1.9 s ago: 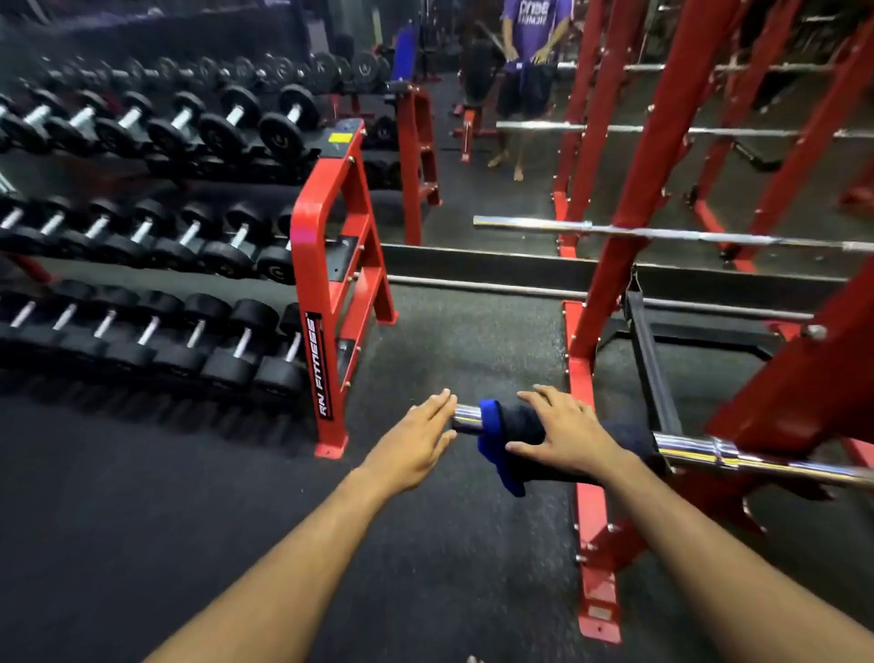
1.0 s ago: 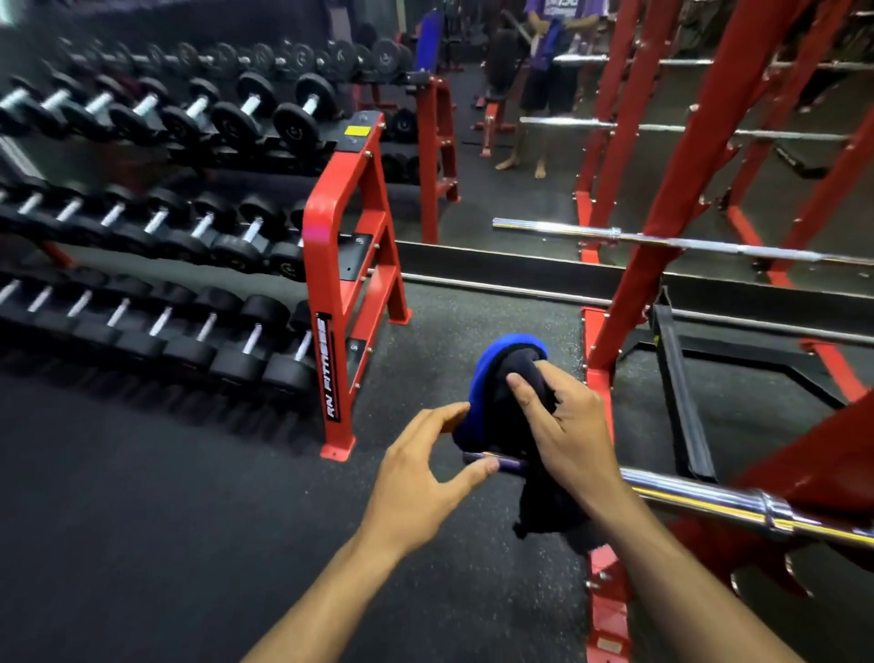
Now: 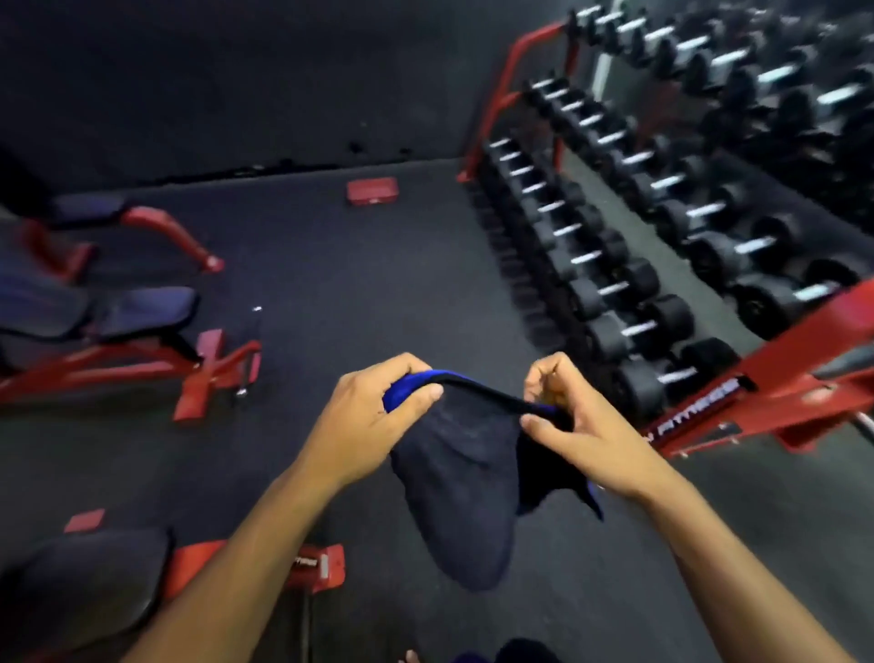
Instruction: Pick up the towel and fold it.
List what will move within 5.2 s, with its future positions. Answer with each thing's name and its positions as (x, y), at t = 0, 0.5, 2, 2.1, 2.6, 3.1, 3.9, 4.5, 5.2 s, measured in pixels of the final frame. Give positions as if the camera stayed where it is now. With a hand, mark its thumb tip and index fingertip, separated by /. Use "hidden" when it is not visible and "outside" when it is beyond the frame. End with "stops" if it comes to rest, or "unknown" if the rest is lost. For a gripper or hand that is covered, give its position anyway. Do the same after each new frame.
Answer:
blue and black towel: (475, 465) (363, 511) hidden hidden hidden hidden hidden hidden outside
left hand: (431, 390)/(429, 395) (289, 547)/(316, 518) unknown
right hand: (516, 423)/(522, 401) (368, 443)/(350, 435) unknown

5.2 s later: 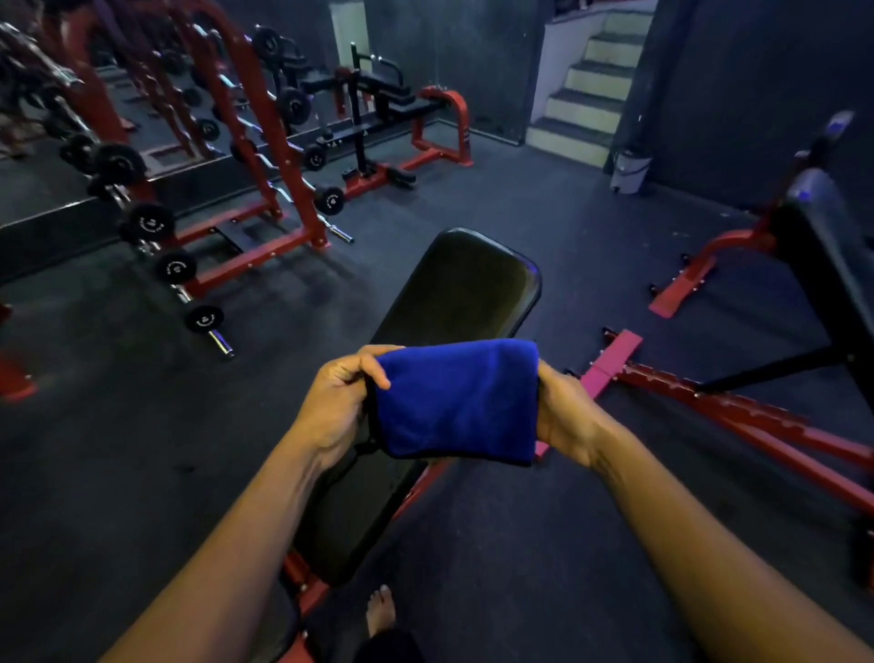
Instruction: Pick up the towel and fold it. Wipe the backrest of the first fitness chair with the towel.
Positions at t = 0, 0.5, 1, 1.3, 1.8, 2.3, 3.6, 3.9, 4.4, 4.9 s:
blue and black towel: (457, 399) (496, 337) (560, 255) (512, 253) (452, 219) (472, 231) (560, 279) (533, 285) (490, 350) (509, 326)
left hand: (380, 402)/(386, 388) (391, 336)/(419, 306) (442, 278)/(426, 252) (462, 301)/(440, 282) (462, 303)/(440, 282) (460, 306)/(441, 279) (465, 300)/(469, 265) (460, 305)/(467, 268) stops
right hand: (522, 354)/(496, 363) (525, 313)/(523, 309) (565, 237)/(564, 229) (511, 262)/(506, 250) (454, 222)/(447, 220) (474, 236)/(462, 225) (567, 272)/(575, 262) (527, 283)/(542, 274) (487, 343)/(509, 328) (501, 329)/(524, 313)

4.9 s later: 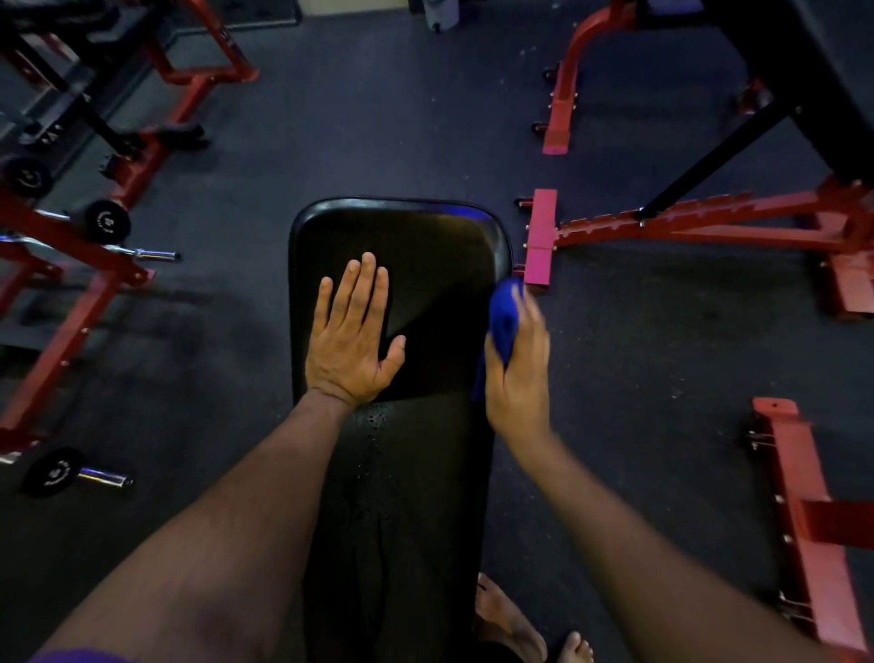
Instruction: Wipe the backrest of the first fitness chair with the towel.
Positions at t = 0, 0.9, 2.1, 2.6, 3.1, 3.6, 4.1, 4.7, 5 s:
blue and black towel: (501, 328) (499, 403) (400, 153) (277, 237) (280, 354) (285, 341) (275, 235) (250, 347) (274, 260)
left hand: (399, 331)/(376, 267) (397, 331)/(374, 266) (369, 421)/(326, 388) (376, 396)/(323, 387) (377, 393)/(324, 388) (376, 394)/(320, 393) (374, 395)/(320, 394) (375, 401)/(321, 395) (376, 408)/(321, 398)
right hand: (491, 341)/(512, 296) (493, 403)/(505, 367) (413, 161)/(360, 104) (274, 245)/(274, 259) (290, 346)/(279, 364) (286, 343)/(286, 360) (283, 246)/(287, 262) (255, 334)/(218, 361) (330, 289)/(250, 307)

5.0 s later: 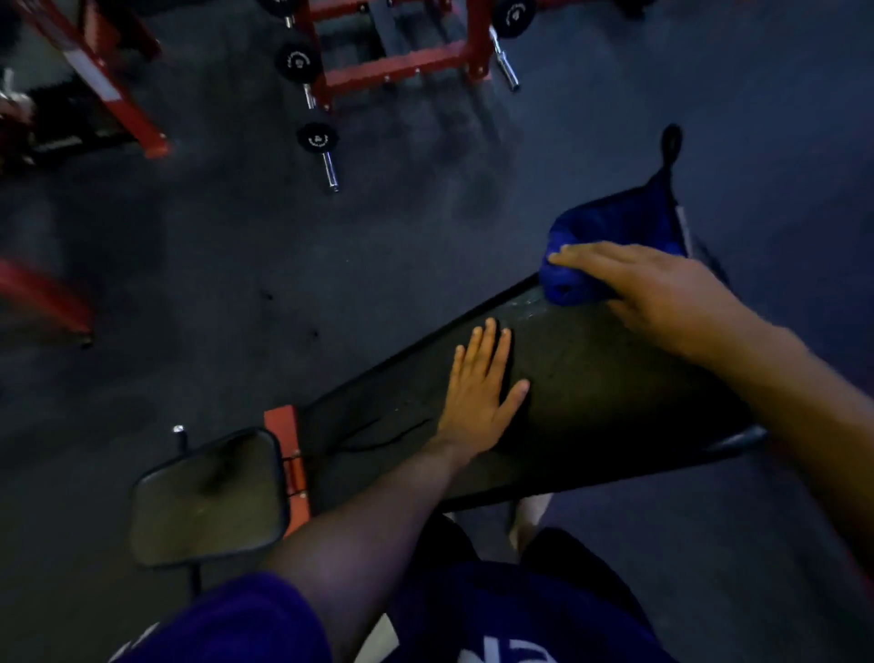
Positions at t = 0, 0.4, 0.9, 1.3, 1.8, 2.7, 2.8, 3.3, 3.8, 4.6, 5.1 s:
blue and black towel: (612, 246) (732, 378) outside (550, 527) (499, 518) (414, 510) (417, 509) (492, 493) (524, 483) (402, 520) (418, 517)
left hand: (518, 381)/(500, 331) (554, 428)/(579, 374) (508, 488)/(547, 457) (495, 474)/(529, 447) (483, 478)/(519, 458) (480, 449)/(514, 419) (479, 450)/(514, 419) (478, 451)/(514, 420) (481, 449)/(514, 420) (401, 477)/(425, 458) (404, 480)/(428, 460)
right hand: (612, 304)/(557, 254) (740, 421)/(770, 348) outside (556, 529)/(571, 521) (502, 517)/(526, 510) (413, 501)/(424, 506) (414, 500)/(424, 503) (477, 491)/(508, 493) (519, 478)/(552, 484) (401, 517)/(425, 522) (411, 516)/(425, 518)

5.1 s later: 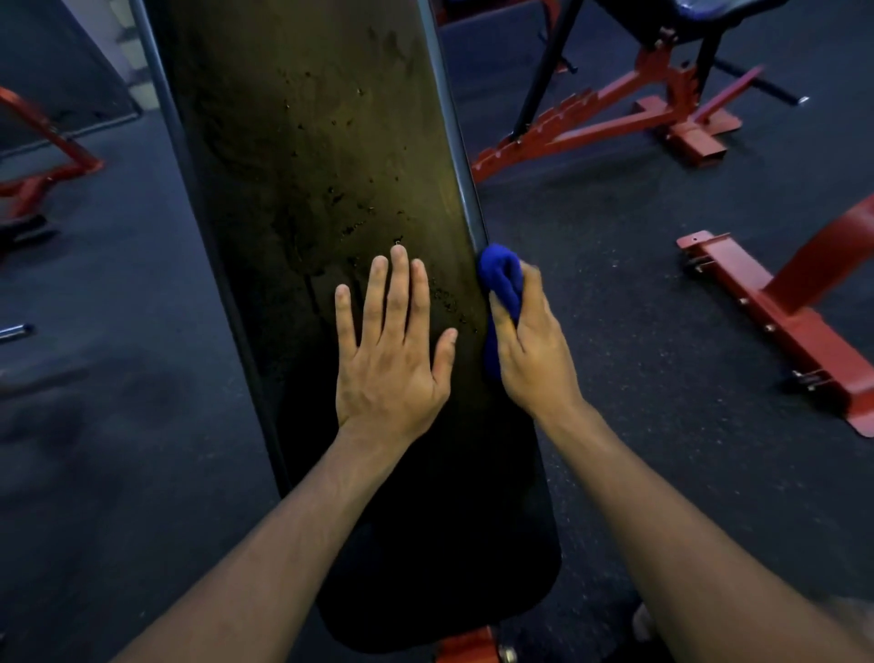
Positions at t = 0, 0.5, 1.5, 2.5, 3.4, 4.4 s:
blue and black towel: (498, 294) (494, 292) (496, 328) (562, 521) (565, 539) outside
left hand: (443, 330)/(406, 263) (443, 329)/(406, 262) (445, 334)/(407, 267) (450, 445)/(415, 381) (450, 443)/(415, 378) (283, 114)/(239, 54)
right hand: (498, 311)/(498, 279) (493, 300)/(500, 262) (495, 355)/(506, 300) (572, 506)/(565, 495) (576, 505)/(562, 512) outside

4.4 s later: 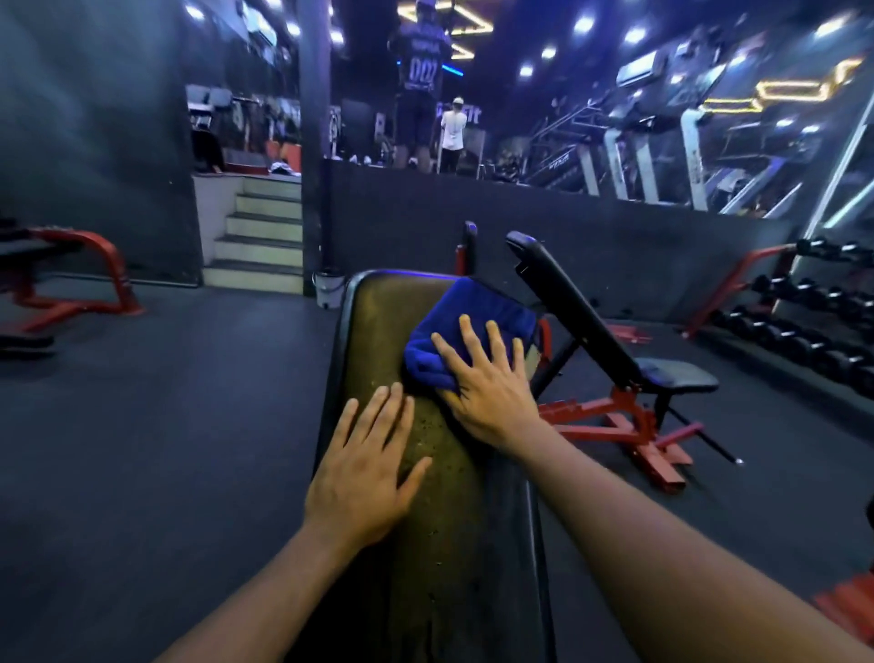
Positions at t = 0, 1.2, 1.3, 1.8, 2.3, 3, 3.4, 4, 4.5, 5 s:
blue and black towel: (468, 332) (442, 278) (378, 283) (491, 296) (493, 374) (500, 381) (486, 454) (495, 416) (388, 343) (440, 362)
left hand: (422, 456)/(402, 402) (422, 458)/(402, 403) (420, 457)/(402, 404) (415, 454)/(401, 404) (417, 514)/(393, 450) (414, 514)/(391, 451) (407, 515)/(390, 453) (397, 593)/(381, 516) outside/(371, 600) outside/(374, 598)
right hand: (440, 379)/(444, 334) (398, 310)/(397, 271) (353, 321)/(345, 283) (486, 333)/(479, 293) (461, 417)/(466, 361) (488, 418)/(478, 367) (481, 511)/(459, 448) (510, 451)/(478, 400) (355, 391)/(354, 344) (412, 399)/(401, 354)

